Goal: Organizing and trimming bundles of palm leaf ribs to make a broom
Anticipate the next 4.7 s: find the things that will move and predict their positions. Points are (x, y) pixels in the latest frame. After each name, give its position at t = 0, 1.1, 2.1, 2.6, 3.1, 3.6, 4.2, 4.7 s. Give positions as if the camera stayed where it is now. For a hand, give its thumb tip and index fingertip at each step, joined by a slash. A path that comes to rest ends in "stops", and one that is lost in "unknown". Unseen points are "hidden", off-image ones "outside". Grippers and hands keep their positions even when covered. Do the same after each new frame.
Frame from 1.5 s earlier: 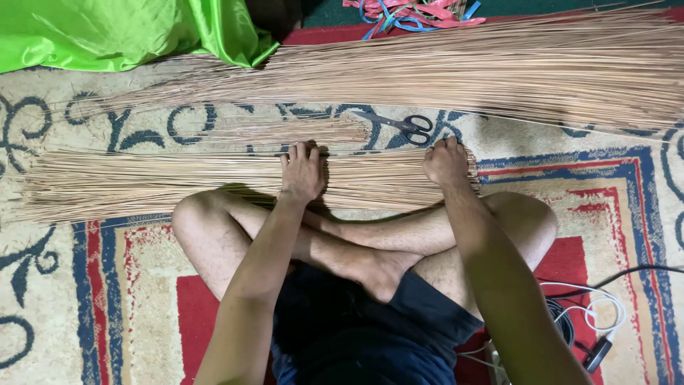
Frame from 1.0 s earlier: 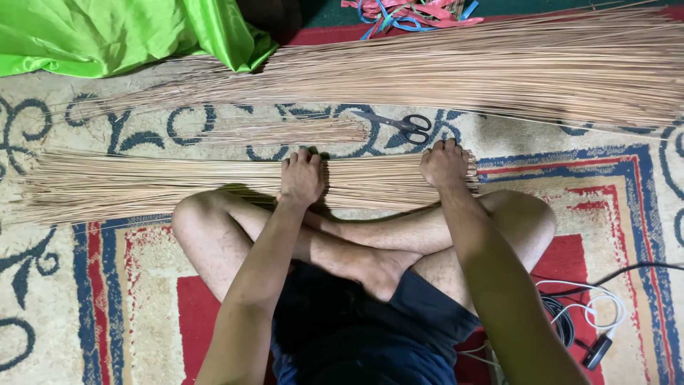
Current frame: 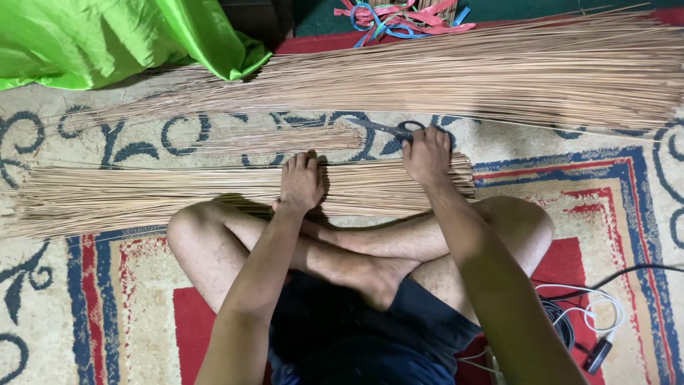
pair of thin palm ribs: hidden (365, 111) (370, 123) (363, 155) (366, 158) (354, 164) (341, 164) (349, 161)
left hand: (322, 173)/(317, 164) (324, 158)/(326, 154) (341, 160)/(347, 151) (317, 171)/(318, 167) (358, 171)/(362, 169) (339, 172)/(344, 170) (324, 171)/(323, 169) (361, 164)/(362, 166)
right hand: (404, 146)/(417, 138) (361, 107)/(365, 104) (391, 117)/(392, 114) (400, 157)/(402, 155) (368, 168)/(371, 166) (392, 169)/(393, 167) (403, 170)/(400, 165) (454, 162)/(450, 161)

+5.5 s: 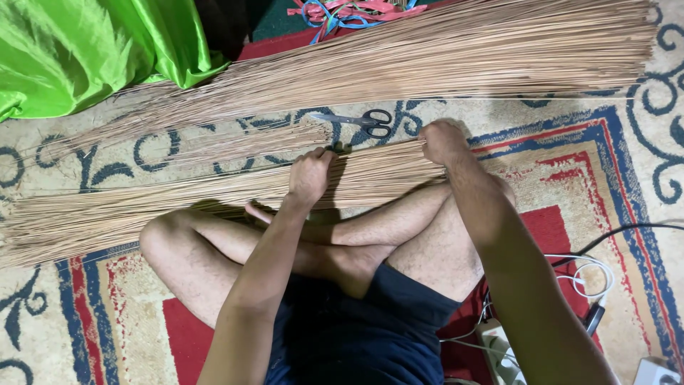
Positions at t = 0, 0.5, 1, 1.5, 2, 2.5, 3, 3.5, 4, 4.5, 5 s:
pair of thin palm ribs: (321, 159) (319, 161) (320, 159) (319, 161) (316, 166) (311, 154) (315, 160) (323, 157) (331, 154) (350, 164) (347, 166)
left hand: (329, 163)/(332, 161) (333, 163)/(331, 162) (333, 164)/(332, 163) (329, 165)/(330, 163) (325, 173)/(326, 170) (303, 161)/(303, 155) (306, 166)/(309, 162) (314, 161)/(315, 164) (324, 162)/(327, 163) (341, 172)/(346, 173) (328, 177)/(335, 173)
right hand: (425, 144)/(418, 141) (418, 152)/(415, 149) (407, 150)/(406, 149) (405, 150)/(407, 151) (410, 160)/(403, 156) (426, 125)/(427, 115) (422, 127)/(437, 116) (428, 127)/(443, 115) (437, 123)/(469, 108) (367, 172)/(366, 170) (358, 174)/(357, 172)

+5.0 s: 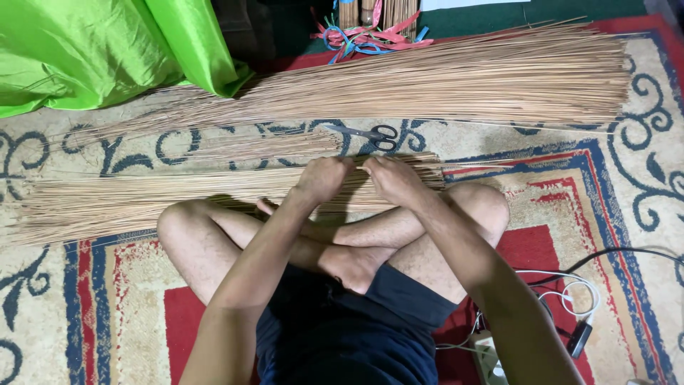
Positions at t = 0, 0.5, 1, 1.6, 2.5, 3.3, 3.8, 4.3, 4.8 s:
pair of thin palm ribs: (359, 167) (358, 163) (370, 161) (383, 164) (430, 168) (418, 181) (429, 177) (420, 171) (428, 175)
left hand: (341, 176)/(347, 173) (320, 178)/(328, 174) (312, 176)/(318, 172) (322, 177)/(327, 176) (313, 179)/(316, 177) (277, 156)/(280, 146) (310, 159)/(311, 149) (304, 164)/(306, 156) (307, 157)/(312, 149)
right hand: (369, 175)/(367, 173) (387, 174)/(385, 174) (401, 170)/(401, 168) (396, 174)/(392, 171) (406, 174)/(402, 176) (332, 171)/(329, 177) (328, 165)/(326, 174) (387, 148)/(388, 134) (373, 140)/(374, 123)

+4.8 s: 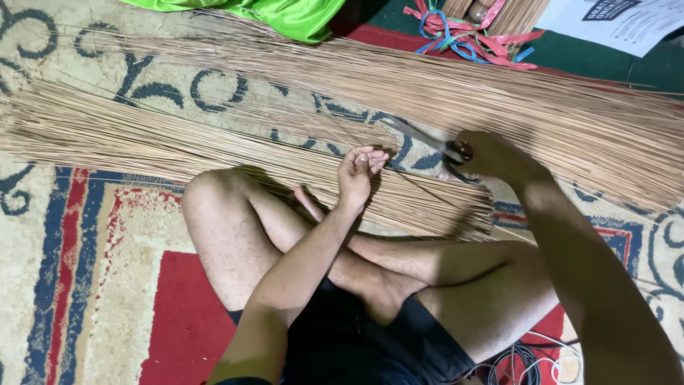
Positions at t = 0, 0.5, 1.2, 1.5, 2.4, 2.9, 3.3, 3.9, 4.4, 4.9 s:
black-handled scissors: (442, 148) (410, 145) (397, 143) (392, 137) (390, 142) (377, 149) (375, 130) (434, 151) stops
pair of thin palm ribs: (492, 225) (492, 227) (489, 225) (488, 225) (487, 225) (461, 212) (454, 198) (512, 225) (509, 224) (515, 233)
short thin palm rib tip: hidden hidden (331, 115) (330, 117) (333, 117) (324, 123) (279, 114) stops
left hand: (362, 155)/(370, 148) (369, 155)/(379, 148) (372, 155)/(381, 148) (370, 156)/(379, 148) (372, 157)/(382, 149) (367, 162)/(374, 155) (365, 159)/(373, 152) (360, 160)/(367, 152) (307, 126)/(311, 117) (396, 190)/(407, 171)
right hand: (450, 168)/(455, 148) (418, 164)/(436, 150) (406, 163)/(424, 145) (405, 156)/(421, 141) (413, 150)/(417, 140) (391, 160)/(399, 144) (390, 145)/(398, 132) (446, 169)/(450, 157) (436, 193)/(429, 195) (413, 189)/(408, 191)

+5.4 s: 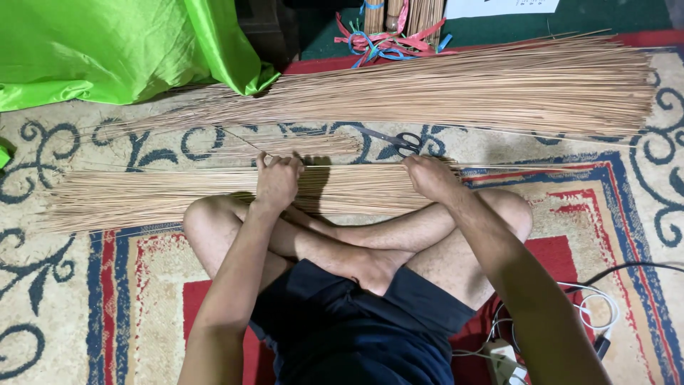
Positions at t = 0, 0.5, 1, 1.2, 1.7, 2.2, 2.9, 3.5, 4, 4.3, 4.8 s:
pair of thin palm ribs: (395, 164) (364, 170) (358, 172) (347, 171) hidden hidden hidden hidden hidden hidden hidden
short thin palm rib tip: (249, 144) (249, 144) (249, 144) (249, 144) (249, 144) (249, 144) (255, 148) (269, 144) (302, 152) hidden hidden
left hand: (299, 172)/(296, 170) (337, 181)/(343, 177) (335, 188)/(340, 184) (332, 184)/(337, 181) (334, 189)/(342, 187) (338, 187)/(348, 183) (295, 170)/(282, 162) (301, 159)/(294, 154) (340, 149)/(328, 152) (343, 149)/(337, 148) (308, 123)/(309, 117)
right hand: (410, 173)/(408, 170) (385, 180)/(382, 180) (381, 180)/(380, 179) (390, 181)/(386, 177) (403, 183)/(402, 180) (407, 186)/(407, 181) (406, 182)/(401, 174) (405, 184)/(400, 175) (403, 186)/(400, 177) (399, 180)/(397, 172) (369, 150)/(370, 146)

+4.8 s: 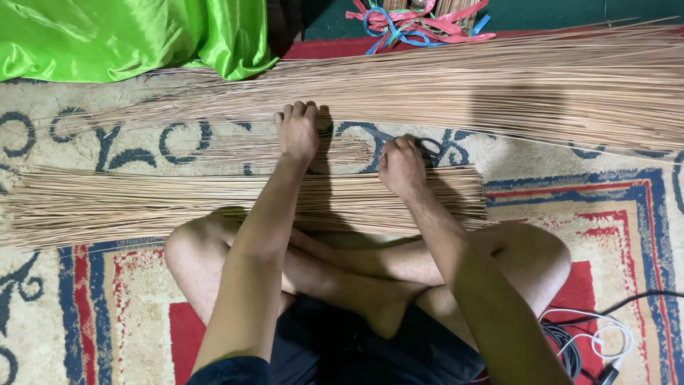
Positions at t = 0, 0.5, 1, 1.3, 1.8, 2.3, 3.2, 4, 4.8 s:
long thin palm ribs: hidden (345, 115) (348, 133) (348, 168) (369, 183) (369, 185) (382, 192) (392, 186) (397, 177)
left hand: (311, 122)/(313, 115) (316, 115)/(317, 112) (316, 146)/(320, 139) (293, 179)/(297, 173) (360, 195)/(362, 193) (332, 200)/(330, 198) (372, 204)/(372, 203) (381, 199)/(387, 198) (398, 196)/(406, 192)
right hand: (382, 159)/(384, 154) (378, 161)/(380, 155) (366, 152)/(366, 136) (386, 172)/(387, 168) (371, 193)/(372, 192) (408, 196)/(407, 193) (396, 208)/(393, 206) (438, 207)/(434, 206) (487, 196)/(481, 193)

